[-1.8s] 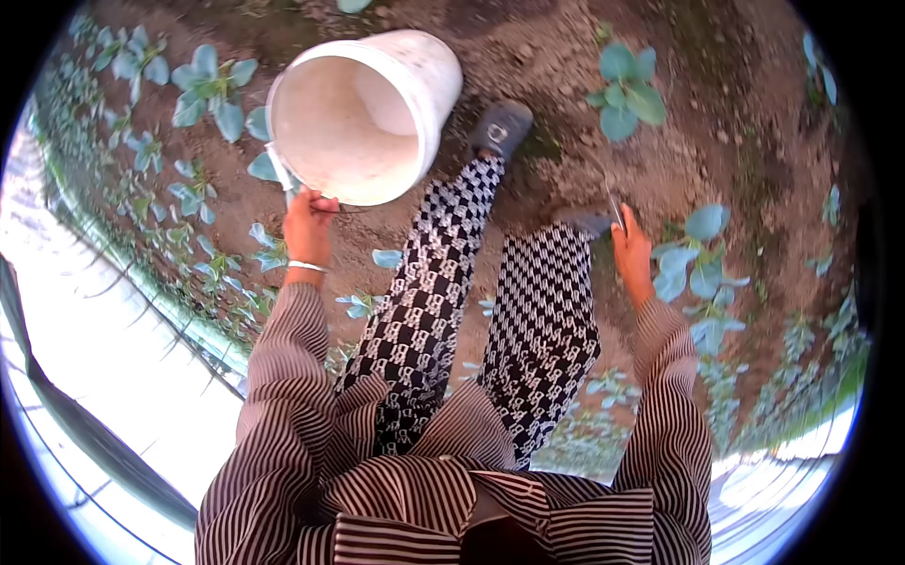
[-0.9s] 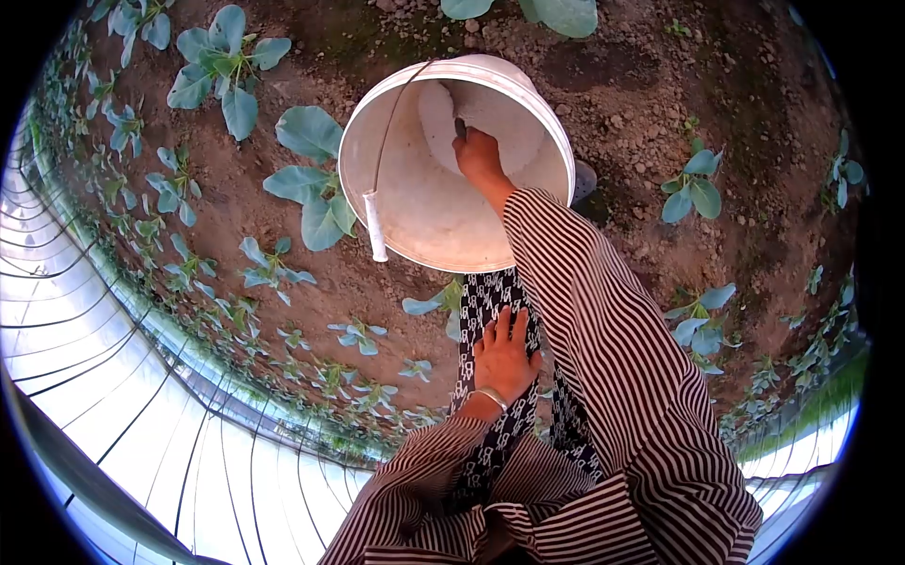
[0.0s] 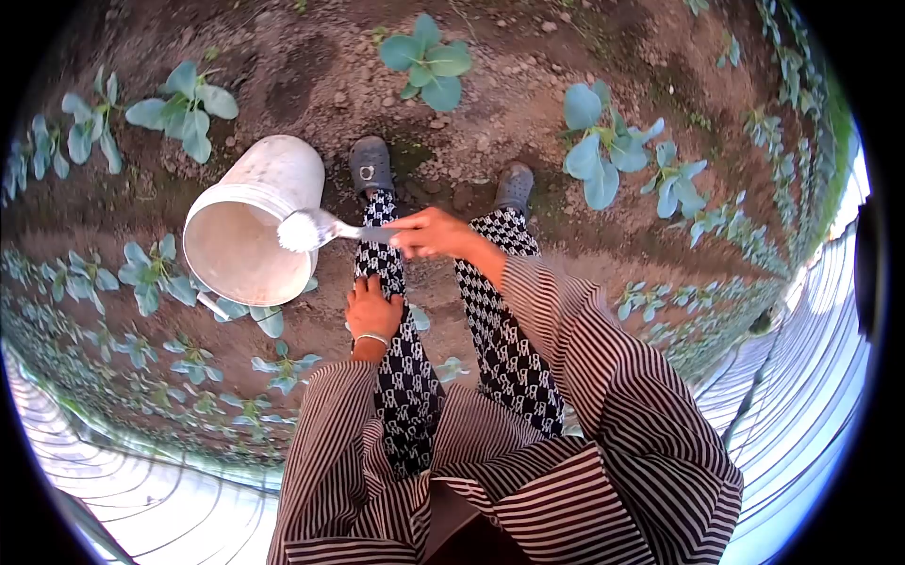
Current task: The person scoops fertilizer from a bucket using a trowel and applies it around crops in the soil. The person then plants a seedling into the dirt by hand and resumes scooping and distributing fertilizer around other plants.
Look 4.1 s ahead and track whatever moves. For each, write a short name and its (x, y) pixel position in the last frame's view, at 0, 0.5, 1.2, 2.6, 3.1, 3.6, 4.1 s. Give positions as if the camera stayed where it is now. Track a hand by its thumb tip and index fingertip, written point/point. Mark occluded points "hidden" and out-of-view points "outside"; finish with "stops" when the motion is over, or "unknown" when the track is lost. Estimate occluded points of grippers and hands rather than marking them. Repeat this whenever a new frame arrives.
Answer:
white plastic bucket: (256, 222) (256, 222) (248, 233) (209, 350) (217, 345) (197, 347) (136, 327)
metal spoon-like trowel with gray handle: (337, 230) (488, 166) (395, 191) hidden hidden hidden hidden
left hand: (394, 298)/(375, 277) (398, 290)/(378, 276) (209, 299)/(220, 292) (192, 432)/(207, 446) (203, 418)/(216, 430) (180, 417)/(189, 433) (114, 411)/(130, 430)
right hand: (397, 241)/(386, 232) (519, 200)/(510, 187) (460, 228)/(444, 210) unknown

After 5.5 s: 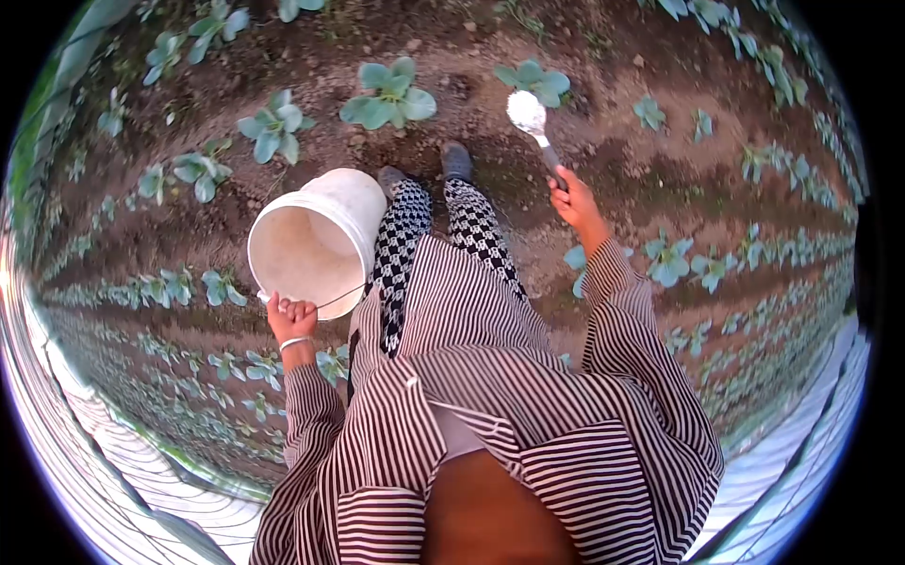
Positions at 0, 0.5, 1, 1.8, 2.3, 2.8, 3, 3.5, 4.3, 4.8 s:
white plastic bucket: (317, 244) (333, 227) (339, 212) (339, 201) (341, 208) stops
metal spoon-like trowel with gray handle: (540, 137) (499, 111) (486, 110) (481, 109) (478, 100) (393, 55) (356, 74) (331, 127) (367, 154) (359, 150)
left hand: (272, 291)/(280, 310) (285, 271)/(293, 287) (285, 252)/(295, 263) (316, 233)/(319, 242) (325, 240)/(331, 245) (326, 246)/(317, 252) (323, 227)/(303, 222) (347, 133)/(355, 130) (384, 154)/(385, 159) (377, 149)/(378, 155)
right hand: (561, 168)/(558, 173) (511, 127)/(508, 132) (496, 124)/(494, 127) (493, 123)/(492, 127) (492, 114)/(494, 119) (414, 60)/(415, 60) (375, 75)/(377, 70) (346, 140)/(345, 129) (401, 98)/(410, 91) (403, 81)/(406, 83)

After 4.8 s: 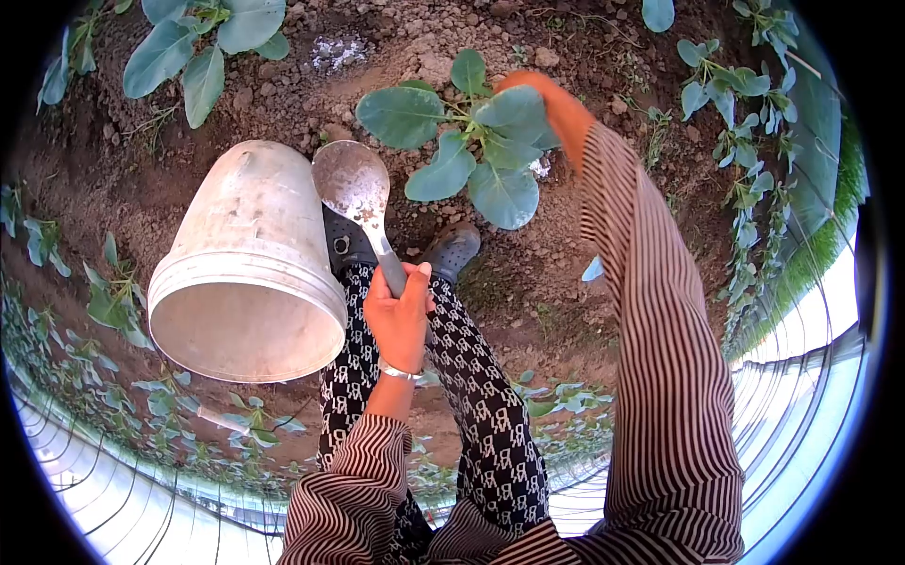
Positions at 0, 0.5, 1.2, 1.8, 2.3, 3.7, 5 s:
white plastic bucket: (249, 264) (249, 264) (249, 264) (255, 271) (269, 268) stops
metal spoon-like trowel with gray handle: (372, 225) (403, 226) (532, 274) (302, 334) (267, 253) (365, 105) (608, 313)
left hand: (425, 266)/(416, 274) (442, 265)/(440, 273) (474, 357)/(468, 333) (199, 338)/(182, 318) (198, 345)/(175, 318) (390, 436)/(376, 417) (439, 432)/(430, 420)
right hand: (496, 90)/(492, 92) (679, 125)/(671, 126) (510, 348)/(503, 340) (334, 373)/(343, 356) (267, 264)/(266, 243) (389, 166)/(391, 140) (600, 358)/(598, 327)

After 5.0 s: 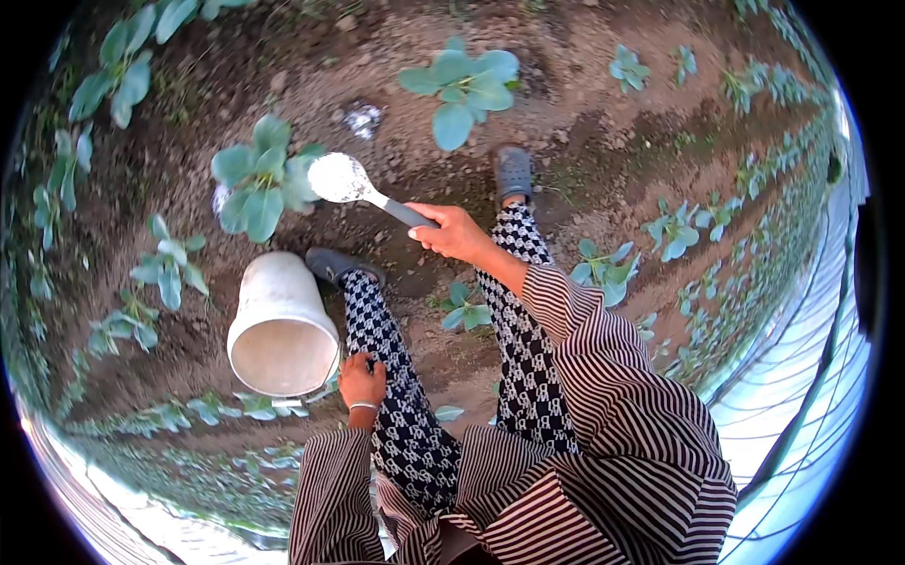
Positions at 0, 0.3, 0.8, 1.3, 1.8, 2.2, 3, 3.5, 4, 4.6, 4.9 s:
metal spoon-like trowel with gray handle: (375, 198) (521, 152) (571, 125) (526, 152) (558, 102) (564, 152) (377, 41) (358, 106) (331, 102) (260, 109) (220, 145)
left hand: (378, 365)/(369, 359) (386, 355)/(376, 351) (399, 347)/(388, 345) (402, 344)/(391, 343) (403, 343)/(393, 342) (403, 342)/(393, 341) (380, 354)/(373, 350) (365, 363)/(360, 359) (361, 367)/(357, 362) (351, 374)/(347, 371) (340, 380)/(337, 374)
right hand: (415, 233)/(407, 205) (541, 203)/(538, 182) (566, 145)/(563, 142) (541, 167)/(530, 173) (568, 112)/(568, 119) (570, 155)/(575, 159) (396, 66)/(397, 41) (390, 123)/(388, 100) (360, 127)/(348, 101) (291, 124)/(278, 102) (231, 165)/(235, 152)

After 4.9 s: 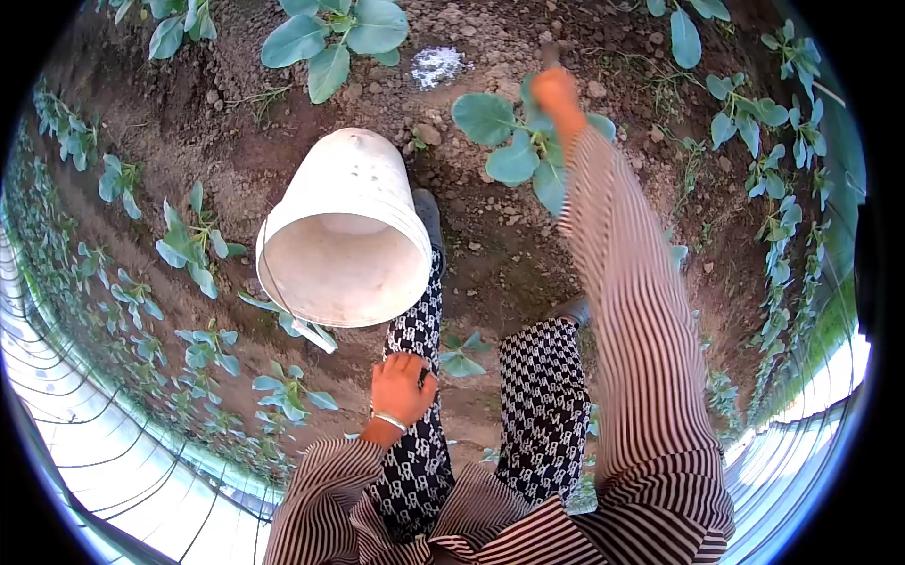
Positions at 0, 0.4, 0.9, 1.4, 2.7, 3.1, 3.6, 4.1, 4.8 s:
white plastic bucket: (345, 230) (345, 230) (345, 230) (345, 230) (108, 233) (87, 151) (101, 109) stops
metal spoon-like trowel with gray handle: (550, 61) (467, 7) (435, 37) (474, 60) outside outside (143, 16) (60, 106) (108, 91)
left hand: (429, 377)/(423, 366) (413, 371)/(408, 361) (409, 368)/(404, 357) (405, 367)/(400, 354) (53, 278)/(55, 299) (49, 172)/(46, 187) (67, 134)/(65, 139) (73, 146)/(73, 147) (65, 189)/(69, 169)
right hand: (533, 82)/(542, 79) (458, 42)/(482, 27) (468, 53)/(465, 35) (491, 102)/(498, 73) outside (205, 19)/(215, 30) (113, 48)/(123, 59) (56, 119)/(58, 124) (103, 105)/(111, 104)

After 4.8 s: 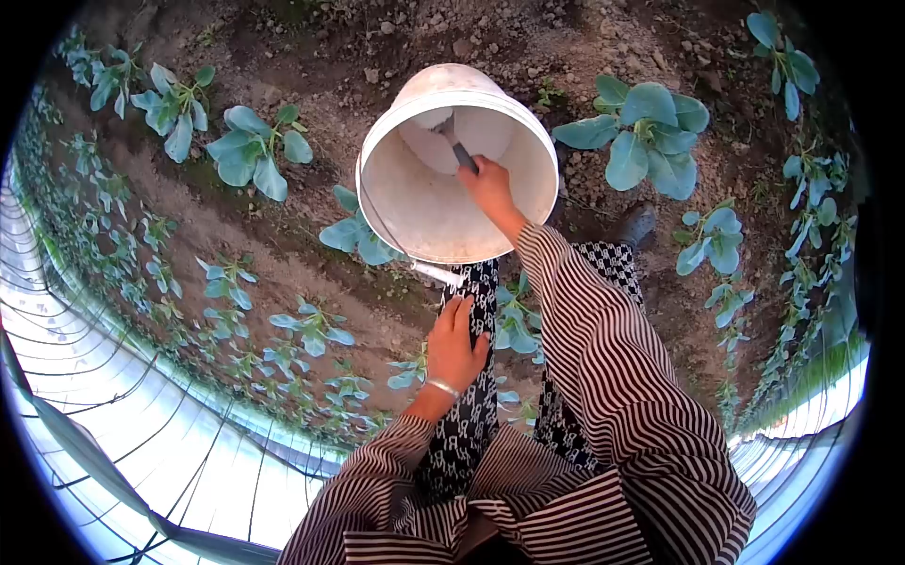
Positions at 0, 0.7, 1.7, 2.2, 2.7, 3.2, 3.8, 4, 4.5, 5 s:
metal spoon-like trowel with gray handle: (448, 134) (580, 271) (654, 218) (629, 220) (573, 96) (580, 229) (659, 205) (618, 221) (630, 218) (563, 107)
left hand: (482, 336)/(466, 299) (511, 335)/(505, 307) (531, 328)/(527, 304) (521, 328)/(513, 303) (508, 325)/(498, 299) (516, 326)/(510, 301) (525, 328)/(523, 304) (528, 328)/(524, 305) (517, 327)/(511, 305) (493, 316)/(485, 290)
right hand: (460, 167)/(469, 169) (599, 310)/(598, 292) (647, 242)/(641, 244) (632, 250)/(632, 247) (575, 125)/(568, 135) (581, 236)/(578, 245) (662, 215)/(658, 219) (620, 222)/(619, 227) (639, 226)/(631, 234) (564, 107)/(566, 113)

